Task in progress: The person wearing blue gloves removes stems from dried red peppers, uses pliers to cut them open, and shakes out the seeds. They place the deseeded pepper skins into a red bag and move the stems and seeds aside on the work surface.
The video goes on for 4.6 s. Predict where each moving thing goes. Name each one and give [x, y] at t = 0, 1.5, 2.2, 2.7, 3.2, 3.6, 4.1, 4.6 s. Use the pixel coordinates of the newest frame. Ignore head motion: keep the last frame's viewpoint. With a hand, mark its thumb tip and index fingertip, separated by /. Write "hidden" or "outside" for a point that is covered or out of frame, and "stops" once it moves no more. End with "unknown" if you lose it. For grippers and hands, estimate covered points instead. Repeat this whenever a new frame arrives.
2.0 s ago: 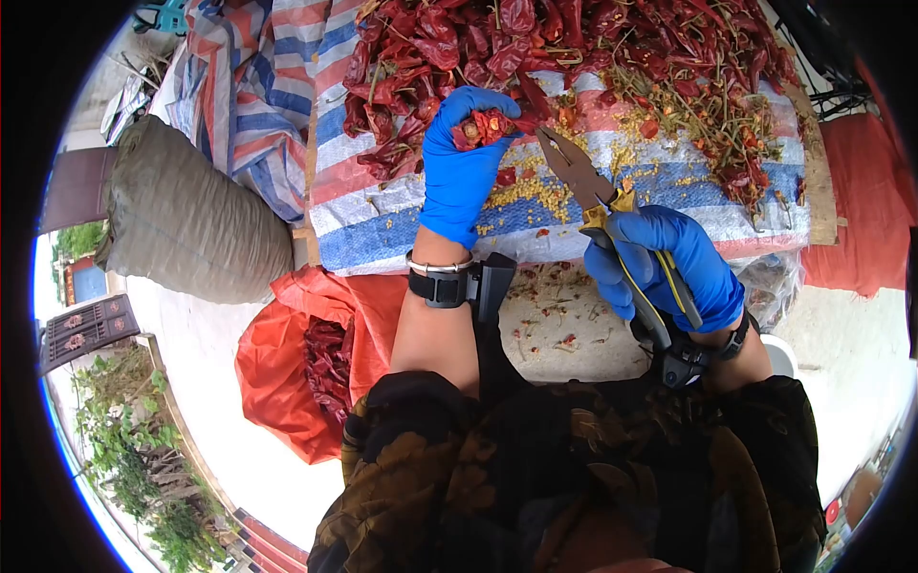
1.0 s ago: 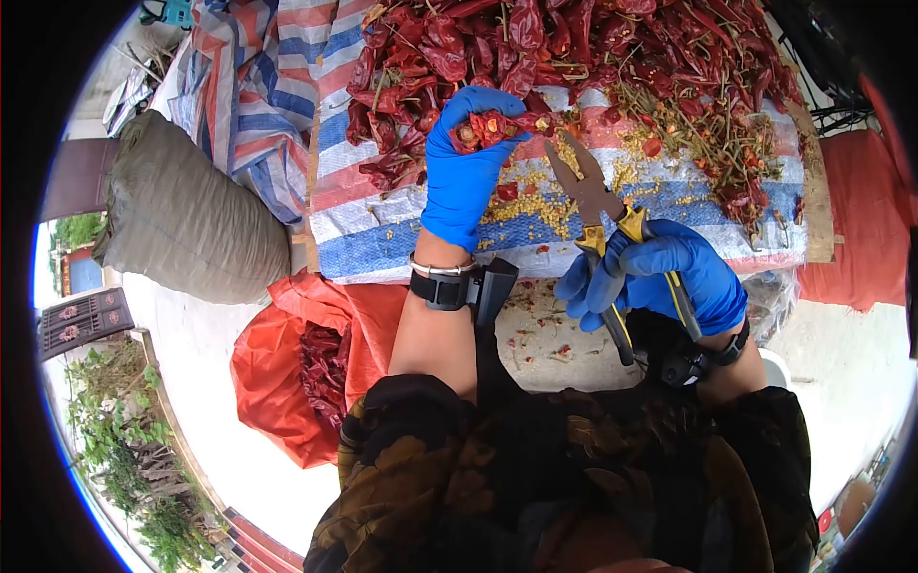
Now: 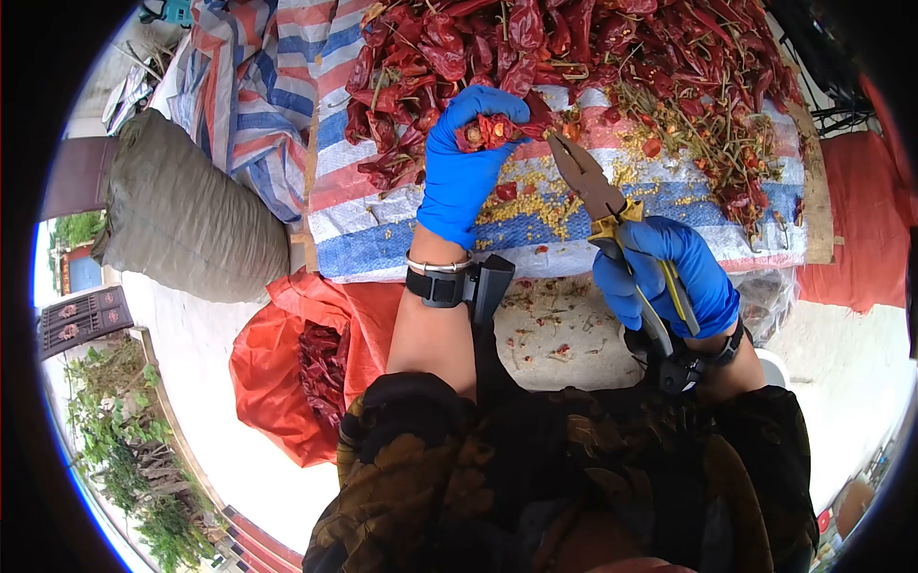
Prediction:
yellow-handled pliers: [614, 216] [612, 226] [608, 232] [644, 239] [608, 238] [613, 235] [606, 227] [617, 222]
large bunch of dried red peppers: [488, 133] [486, 148] [478, 144] [381, 127] [472, 137] [490, 148] [493, 142] [505, 140]
left hand: [518, 139]/[516, 115] [528, 143]/[524, 130] [505, 141]/[509, 127] [423, 116]/[403, 101] [513, 140]/[499, 118] [534, 154]/[528, 131] [541, 156]/[528, 124] [546, 161]/[538, 123]
right hand: [638, 216]/[654, 280] [655, 231]/[637, 292] [637, 223]/[656, 285] [664, 242]/[679, 305] [650, 257]/[577, 280] [657, 244]/[582, 283] [634, 234]/[631, 292] [650, 228]/[635, 281]

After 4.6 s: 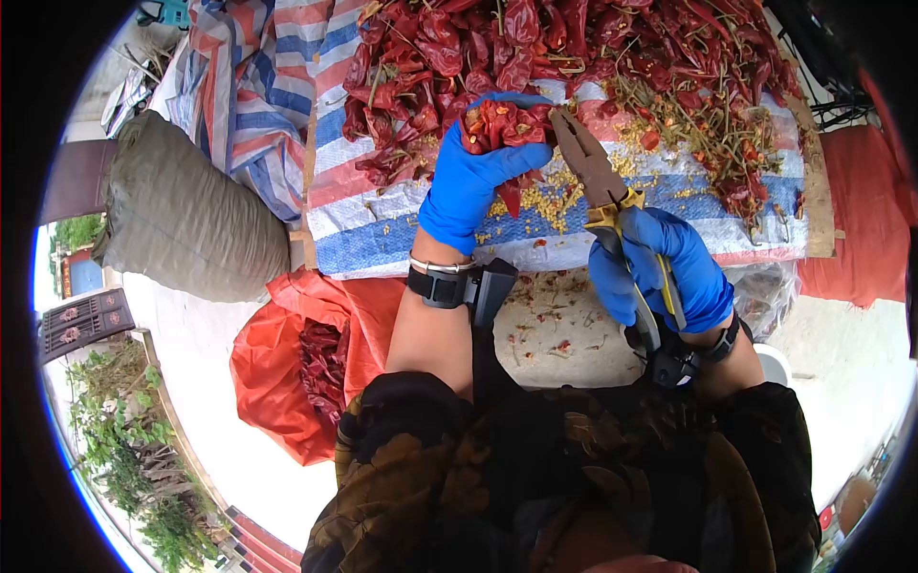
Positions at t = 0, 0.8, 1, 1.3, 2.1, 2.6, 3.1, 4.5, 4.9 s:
yellow-handled pliers: [614, 208] [593, 222] [582, 216] [590, 216] [578, 215] [592, 216] [765, 143] [767, 178] [767, 178]
large bunch of dried red peppers: [501, 127] [400, 112] [438, 116] [457, 120] [474, 132] [404, 114] [409, 120] [430, 111] [393, 110]
left hand: [542, 148]/[534, 112] [432, 105]/[440, 98] [478, 118]/[466, 99] [499, 129]/[485, 105] [508, 136]/[496, 106] [441, 105]/[428, 85] [397, 108]/[404, 98] [471, 117]/[463, 86] [428, 107]/[417, 85]
right hand: [646, 213]/[632, 267] [594, 246]/[587, 282] [615, 232]/[576, 269] [631, 228]/[572, 258] [610, 204]/[610, 271] [619, 218]/[611, 276] [747, 160]/[763, 166] [560, 133]/[546, 119] [706, 104]/[683, 91]

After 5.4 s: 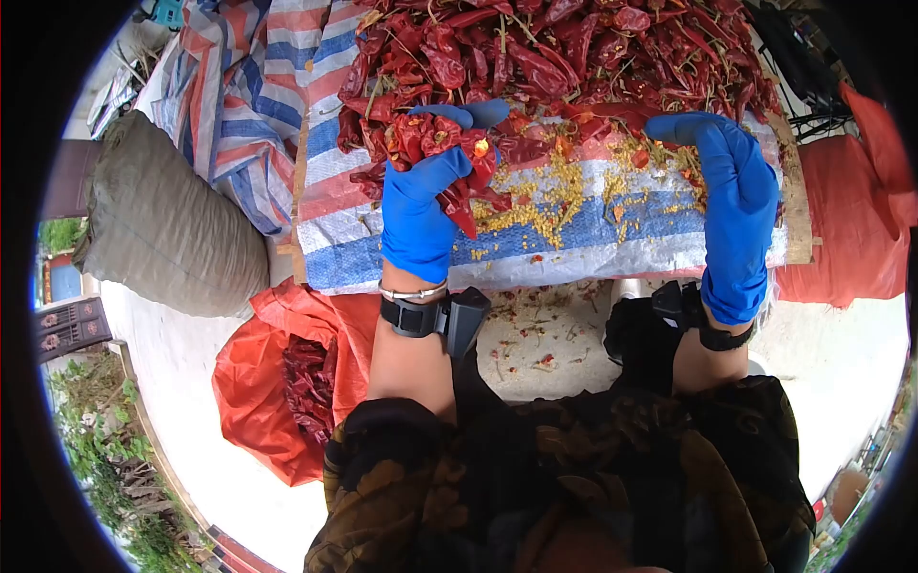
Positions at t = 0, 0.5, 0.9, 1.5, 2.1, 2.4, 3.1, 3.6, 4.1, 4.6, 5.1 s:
large bunch of dried red peppers: [435, 143] [534, 177] [494, 173] [492, 163] [451, 156] [449, 155] [498, 148] [498, 144] [503, 154] [547, 172] [588, 185]
left hand: [463, 157]/[458, 117] [558, 206]/[564, 177] [478, 144]/[513, 127] [470, 140]/[505, 117] [418, 138]/[445, 115] [410, 131]/[436, 112] [527, 164]/[520, 113] [527, 159]/[514, 125] [519, 157]/[518, 126] [573, 185]/[565, 130] [598, 206]/[587, 157]
right hand: [708, 130]/[682, 127] [597, 173]/[585, 168] [556, 204]/[564, 149] [622, 182]/[604, 183] [682, 166]/[691, 122] [573, 157]/[571, 116] [596, 155]/[574, 147] [605, 160]/[610, 104] [611, 153]/[611, 127] [603, 165]/[601, 158] [638, 155]/[619, 154]

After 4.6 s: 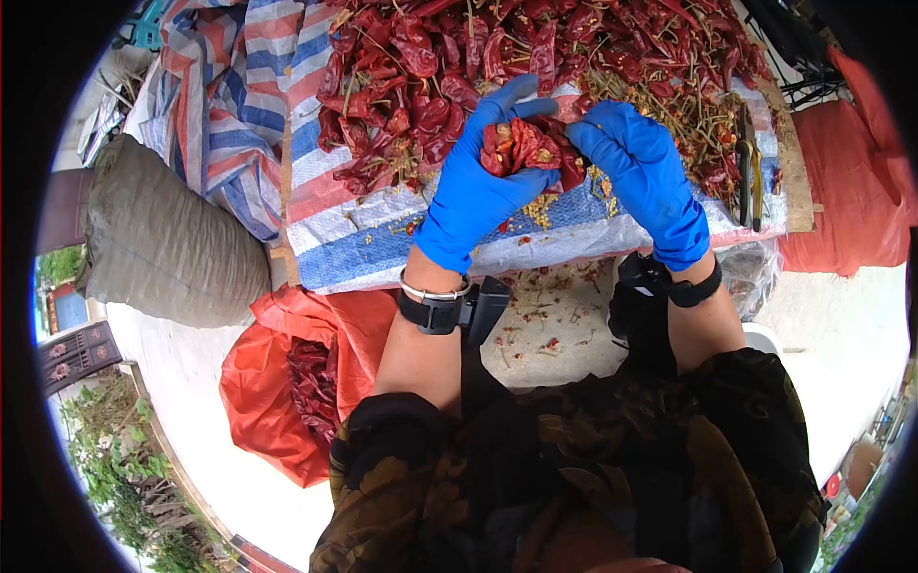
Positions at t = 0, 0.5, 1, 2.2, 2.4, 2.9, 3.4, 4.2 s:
large bunch of dried red peppers: [519, 149] [567, 161] [525, 159] [265, 429] hidden hidden hidden hidden
red woven bag: [297, 384] [297, 384] [297, 384] [297, 384] [297, 384] [330, 445] [338, 469] [308, 397]
left hand: [548, 161]/[535, 105] [580, 181]/[564, 131] [553, 181]/[532, 135] [264, 421]/[256, 409] [277, 427]/[266, 416] [406, 385]/[379, 372] [341, 384]/[351, 367] [252, 419]/[219, 416]
right hand: [579, 137]/[578, 131] [617, 125]/[597, 125] [663, 90]/[647, 110] [664, 190]/[668, 161] [665, 186]/[668, 157] [649, 210]/[649, 184] [650, 213]/[645, 191] [626, 195]/[623, 176]

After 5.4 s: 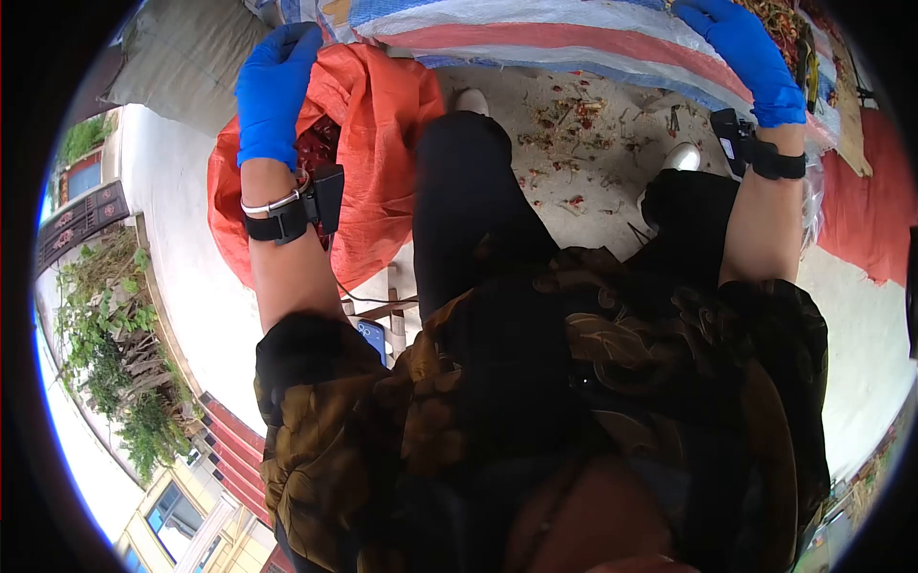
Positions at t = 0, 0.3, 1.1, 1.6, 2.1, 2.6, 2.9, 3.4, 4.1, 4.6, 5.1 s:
left hand: [320, 41]/[318, 34] outside outside outside outside outside outside outside outside outside outside
right hand: [687, 15]/[686, 12] outside outside outside outside outside outside outside outside [815, 62]/[819, 60] [822, 61]/[828, 61]

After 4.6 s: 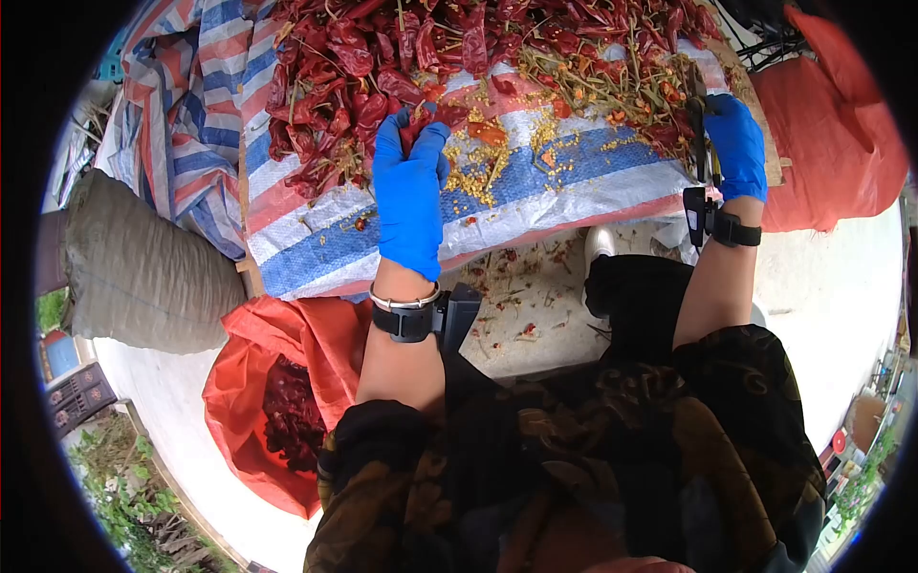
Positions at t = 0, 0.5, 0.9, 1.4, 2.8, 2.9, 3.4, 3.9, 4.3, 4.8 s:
yellow-handled pliers: [701, 122] [709, 110] [720, 71] [608, 78] [534, 161] [534, 163] [534, 167] [551, 185] [556, 180] [740, 110]
small handful of dried red peppers: [412, 132] [449, 154] [451, 142] [440, 132] [423, 123] [424, 123] [427, 128] [342, 164] [313, 176] [500, 149]
left hand: [437, 130]/[416, 112] [438, 115]/[447, 108] [445, 118]/[448, 101] [439, 110]/[442, 90] [441, 120]/[437, 105] [440, 121]/[436, 106] [433, 117]/[433, 104] [337, 140]/[336, 128] [295, 156]/[301, 121] [491, 95]/[514, 105]
right hand: [710, 114]/[713, 103] [719, 114]/[724, 104] [709, 82]/[696, 102] [616, 111]/[609, 68] [533, 200]/[553, 185] [529, 198]/[551, 185] [518, 191]/[541, 215] [542, 208]/[567, 235] [566, 224]/[573, 205] [727, 126]/[735, 131]

